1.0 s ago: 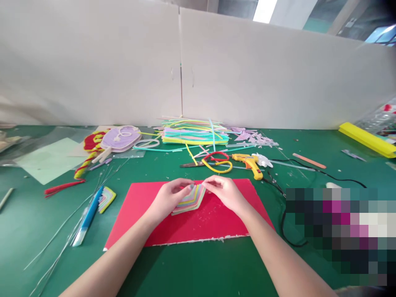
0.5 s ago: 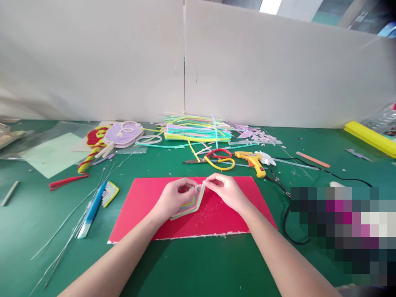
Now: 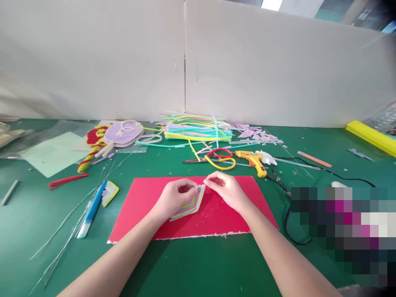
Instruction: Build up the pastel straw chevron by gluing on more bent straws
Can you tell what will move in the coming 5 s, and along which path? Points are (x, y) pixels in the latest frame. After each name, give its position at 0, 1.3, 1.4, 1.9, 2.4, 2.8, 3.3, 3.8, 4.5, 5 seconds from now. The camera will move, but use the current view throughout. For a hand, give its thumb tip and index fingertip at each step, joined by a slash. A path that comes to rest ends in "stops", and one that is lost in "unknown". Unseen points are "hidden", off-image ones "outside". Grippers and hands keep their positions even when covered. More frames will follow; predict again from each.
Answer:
pastel striped straw chevron: (190, 203) (190, 205) (190, 205) (189, 206) (195, 186) (203, 170) (195, 172) (205, 185) stops
left hand: (196, 188)/(197, 190) (199, 189)/(199, 192) (199, 190)/(199, 192) (199, 190)/(199, 193) (185, 170)/(192, 177) (194, 179)/(193, 178) (191, 177)/(190, 182) (197, 184)/(197, 183) (195, 184)/(199, 187) (195, 184)/(199, 188)
right hand: (205, 181)/(205, 183) (203, 183)/(205, 187) (203, 183)/(205, 187) (203, 185)/(203, 187) (210, 176)/(212, 178) (222, 166)/(222, 168) (215, 170)/(217, 175) (204, 183)/(208, 186) (203, 185)/(202, 181) (203, 186)/(202, 184)

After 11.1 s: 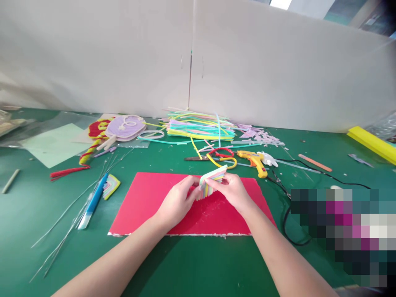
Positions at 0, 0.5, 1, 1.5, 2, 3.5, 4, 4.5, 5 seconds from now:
pastel striped straw chevron: (210, 181) (208, 181) (208, 182) (191, 167) (200, 176) (196, 187) stops
left hand: (199, 186)/(200, 189) (198, 183)/(197, 192) (200, 183)/(197, 195) (195, 176)/(193, 174) (189, 171)/(188, 169) (179, 177)/(184, 177) (174, 179)/(183, 176) stops
right hand: (206, 182)/(204, 179) (224, 164)/(218, 164) (239, 159)/(218, 164) (214, 169)/(208, 168) (210, 177)/(210, 178) (240, 162)/(237, 156) (229, 164)/(228, 163) (220, 163)/(218, 165) (211, 151)/(207, 151)

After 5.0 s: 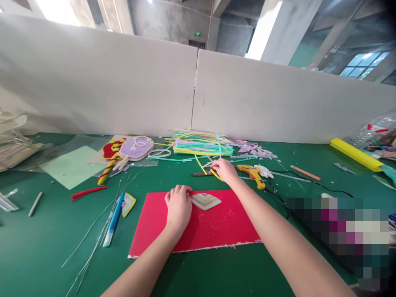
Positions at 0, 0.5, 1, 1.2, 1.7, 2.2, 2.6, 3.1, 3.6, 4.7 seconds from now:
pale lilac straw: hidden (208, 164) (212, 147) (217, 147) (213, 206) (210, 202) (209, 208) (209, 205) (213, 219) (205, 209)
left hand: (185, 193)/(191, 192) (184, 193)/(192, 192) (185, 193)/(192, 193) (185, 193)/(192, 191) (206, 206)/(207, 200) (193, 197)/(193, 201) (204, 211)/(208, 212) (202, 207)/(206, 208) (209, 222)/(212, 225) (194, 197)/(197, 201)
right hand: (214, 166)/(211, 166) (205, 163)/(205, 159) (213, 144)/(211, 145) (220, 150)/(218, 148) (219, 201)/(211, 200) (217, 203)/(215, 204) (212, 210)/(210, 212) (216, 205)/(215, 205) (216, 210)/(217, 216) (216, 202)/(214, 206)

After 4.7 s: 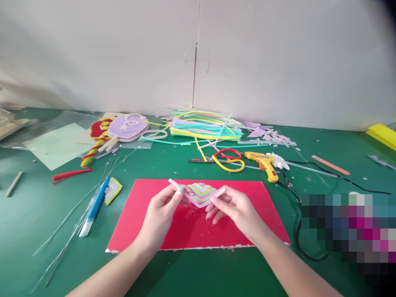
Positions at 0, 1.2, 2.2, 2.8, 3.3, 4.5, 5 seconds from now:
pale lilac straw: (199, 205) (205, 211) (216, 218) (214, 230) (213, 227) (216, 225) (216, 225)
left hand: (186, 189)/(191, 194) (202, 211)/(198, 228) (209, 230)/(204, 253) (211, 218)/(227, 248) (210, 219)/(223, 242) (213, 223)/(223, 240) (215, 224)/(223, 238)
right hand: (213, 198)/(211, 201) (207, 206)/(205, 208) (223, 200)/(225, 207) (219, 207)/(223, 212) (217, 208)/(221, 209) (217, 211)/(213, 216) (218, 210)/(218, 220)

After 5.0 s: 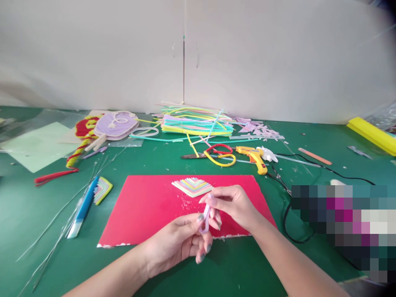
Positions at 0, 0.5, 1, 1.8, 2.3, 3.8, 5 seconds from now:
pale lilac straw: (206, 216) (206, 217) (205, 214) (206, 210) (206, 206) (187, 191) (192, 206)
left hand: (205, 216)/(213, 228) (207, 219)/(218, 234) (208, 220)/(208, 240) (206, 219)/(201, 241) (203, 214)/(197, 233) (179, 184)/(178, 193) (198, 200)/(192, 210)
right hand: (207, 202)/(207, 212) (209, 196)/(208, 202) (209, 194)/(208, 202) (210, 191)/(208, 199) (212, 186)/(210, 194) (214, 181)/(212, 189) (198, 204)/(198, 207)

